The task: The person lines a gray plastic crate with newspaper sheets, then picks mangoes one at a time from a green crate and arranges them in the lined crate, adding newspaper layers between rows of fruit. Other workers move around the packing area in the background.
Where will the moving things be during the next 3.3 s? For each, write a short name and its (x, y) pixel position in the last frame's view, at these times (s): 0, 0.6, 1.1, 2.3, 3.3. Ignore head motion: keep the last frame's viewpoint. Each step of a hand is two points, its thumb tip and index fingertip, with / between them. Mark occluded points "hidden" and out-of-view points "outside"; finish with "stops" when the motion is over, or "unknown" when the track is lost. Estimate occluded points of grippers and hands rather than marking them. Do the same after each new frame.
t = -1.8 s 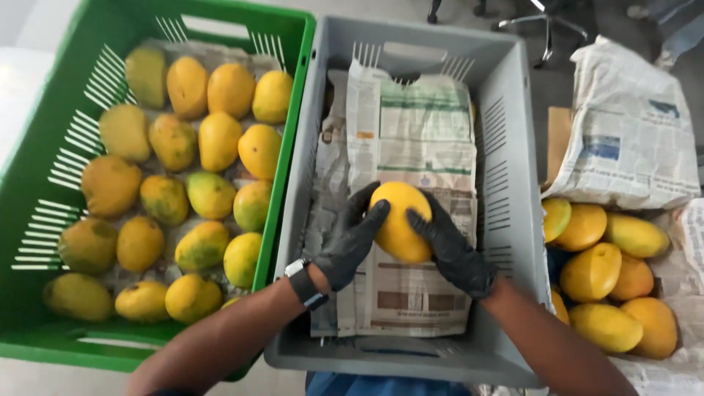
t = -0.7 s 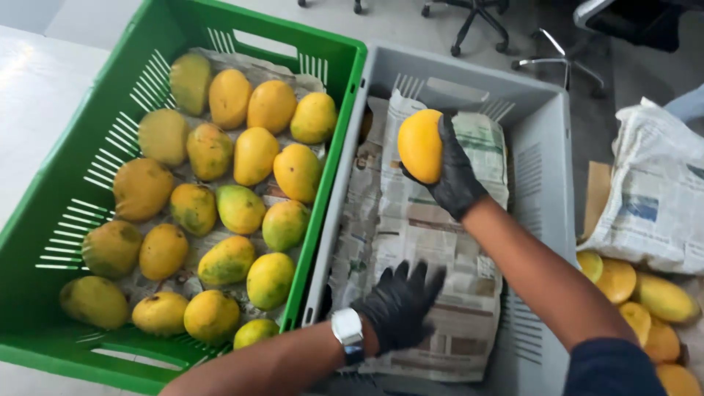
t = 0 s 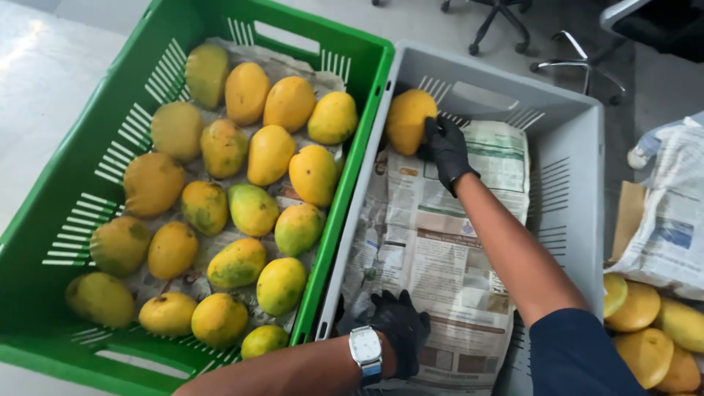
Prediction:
plump golden-yellow mango: (409, 121) (409, 130) (409, 119) (441, 137) (441, 137)
yellow-green mango: (614, 294) (614, 294) (614, 294) (614, 294) (629, 308)
newspaper sheet with brown and green panels: (453, 259) (458, 258) (456, 254) (453, 248) (466, 251)
left hand: (415, 342)/(422, 308) (410, 372)/(424, 319) (414, 376)/(424, 326) (416, 377)/(427, 324) (424, 380)/(437, 326)
right hand: (431, 117)/(432, 113) (410, 139)/(417, 126) (427, 129)/(436, 104) (595, 243)/(591, 202) (615, 303)/(651, 291)

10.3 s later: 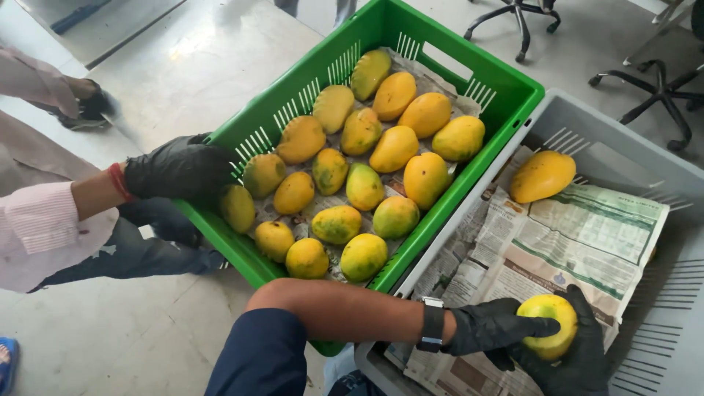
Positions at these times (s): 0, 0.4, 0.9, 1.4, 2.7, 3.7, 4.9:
plump golden-yellow mango: (542, 176) (542, 176) (542, 176) (542, 176) (542, 176) (524, 160) (524, 171)
yellow-green mango: (547, 326) (572, 325) (628, 330) (628, 287) (592, 208) stops
newspaper sheet with brown and green panels: (556, 280) (556, 280) (556, 280) (556, 280) (558, 311) (536, 304) (547, 313)
left hand: (554, 324)/(548, 344) (557, 354)/(543, 315) outside/(525, 395) outside outside/(486, 382) (452, 377)/(455, 367) (457, 387)/(494, 350)
right hand: (518, 349)/(571, 294) (556, 336)/(587, 307) (689, 342)/(627, 297) (597, 297)/(656, 262) (579, 224)/(626, 198) (509, 168)/(558, 135) (608, 233)/(644, 213)

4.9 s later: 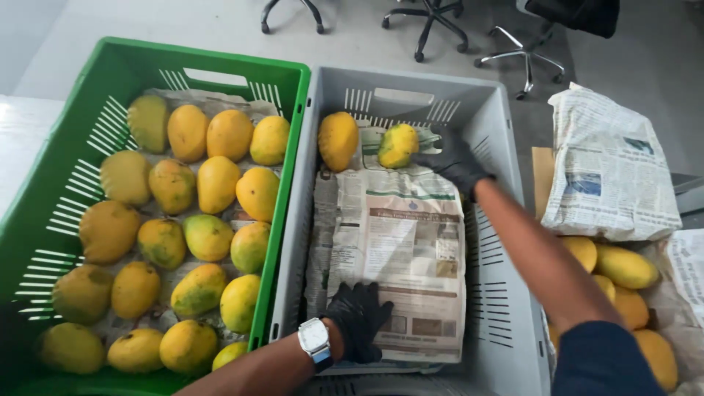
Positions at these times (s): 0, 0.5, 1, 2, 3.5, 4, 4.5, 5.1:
oblong golden-yellow mango: (603, 289) (603, 289) (602, 293) (601, 300) (363, 258) (379, 149) (379, 138) (388, 138)
newspaper sheet with brown and green panels: (405, 247) (402, 246) (402, 247) (392, 237) (396, 244) stops
left hand: (376, 354)/(389, 302) (372, 368)/(371, 328) (374, 353)/(368, 325) (390, 333)/(395, 292) (341, 238)/(370, 226) (409, 168)/(386, 120) (401, 156)/(404, 115) (419, 179)/(419, 134)
right hand: (414, 158)/(429, 128) (376, 159)/(401, 108) (423, 161)/(436, 123) (575, 301)/(617, 265) (366, 329)/(396, 267) (431, 378)/(420, 335) (440, 366)/(423, 319) (442, 377)/(432, 321)

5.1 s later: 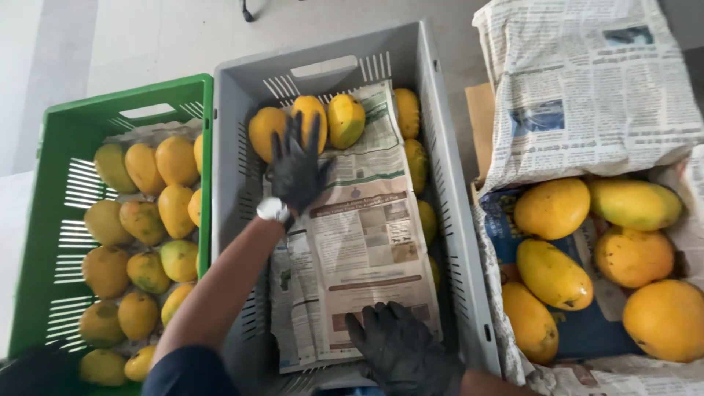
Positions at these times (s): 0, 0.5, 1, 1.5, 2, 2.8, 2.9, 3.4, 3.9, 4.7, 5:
plump golden-yellow mango: (267, 132) (267, 132) (267, 132) (267, 132) (267, 132) (267, 132) (267, 132) (267, 132) (267, 132) (264, 99) (300, 75)
yellow-green mango: (345, 121) (345, 121) (345, 121) (345, 121) (328, 120) (314, 108) (310, 108) (312, 115) (268, 118) stops
newspaper sheet with brown and green panels: (363, 225) (347, 227) (352, 230) (358, 225) (349, 226) (345, 221) (347, 223) (359, 224) (338, 230) stops
crumpled black-and-white newspaper sheet: (286, 270) (286, 270) (286, 270) (286, 270) (286, 270) (286, 270) (286, 270) (286, 270) (301, 257) (304, 241) (309, 235)
left hand: (336, 162)/(315, 116) (374, 288)/(372, 231) (417, 215)/(391, 173) (385, 167)/(381, 165) (374, 169)/(370, 155) (377, 170)/(361, 141) (380, 171)/(365, 137) (411, 169)/(400, 144) (273, 167)/(252, 152) (289, 151)/(273, 146) (287, 142)/(282, 143)
right hand: (365, 372)/(353, 315) (529, 273)/(531, 223) (518, 263)/(533, 211) (518, 255)/(535, 213) (326, 161)/(318, 109) (325, 137)/(309, 80) (325, 137)/(306, 80) (344, 136)/(326, 83) (309, 146)/(273, 100) (265, 137)/(247, 80) (289, 113)/(292, 41)

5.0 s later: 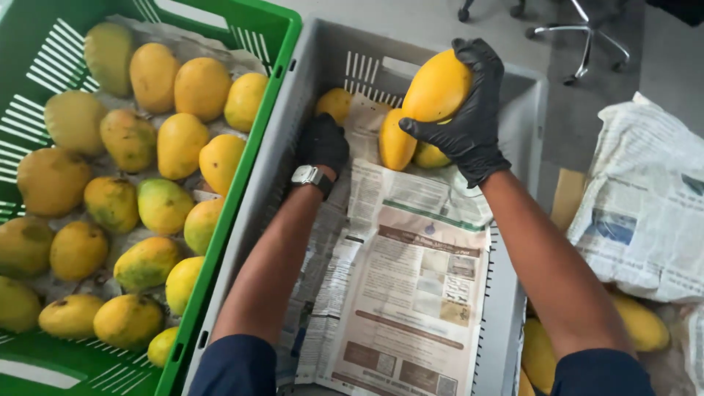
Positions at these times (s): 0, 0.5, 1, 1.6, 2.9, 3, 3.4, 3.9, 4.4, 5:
plump golden-yellow mango: (437, 88) (413, 121) (362, 132) (376, 130) (368, 98) (379, 103) (403, 108) (390, 129) (375, 120) (374, 149)
yellow-green mango: (432, 154) (432, 154) (432, 154) (432, 154) (432, 154) (432, 154) (474, 166) (466, 173) (478, 173) (555, 259)
newspaper sheet with brown and green panels: (416, 264) (416, 264) (416, 264) (416, 264) (402, 253) (406, 254) (408, 253) (408, 253) (408, 253) (415, 254)
crumpled black-and-white newspaper sheet: (324, 236) (313, 238) (310, 234) (315, 221) (302, 196) stops
left hand: (342, 130)/(334, 128) (330, 120)/(318, 110) (333, 121)/(325, 119) (324, 107)/(318, 83) (388, 121)/(346, 76) (393, 126)/(353, 77) (416, 136)/(377, 81) (405, 148)/(362, 100) (379, 137)/(378, 87) (443, 330)/(464, 274)
right hand: (404, 121)/(460, 53) (389, 154)/(418, 83) (358, 170)/(344, 112) (377, 164)/(358, 109) (469, 120)/(473, 114) (474, 120)/(473, 110) (459, 187)/(467, 151) (455, 187)/(461, 152) (456, 185)/(462, 147) (465, 213)/(484, 168)

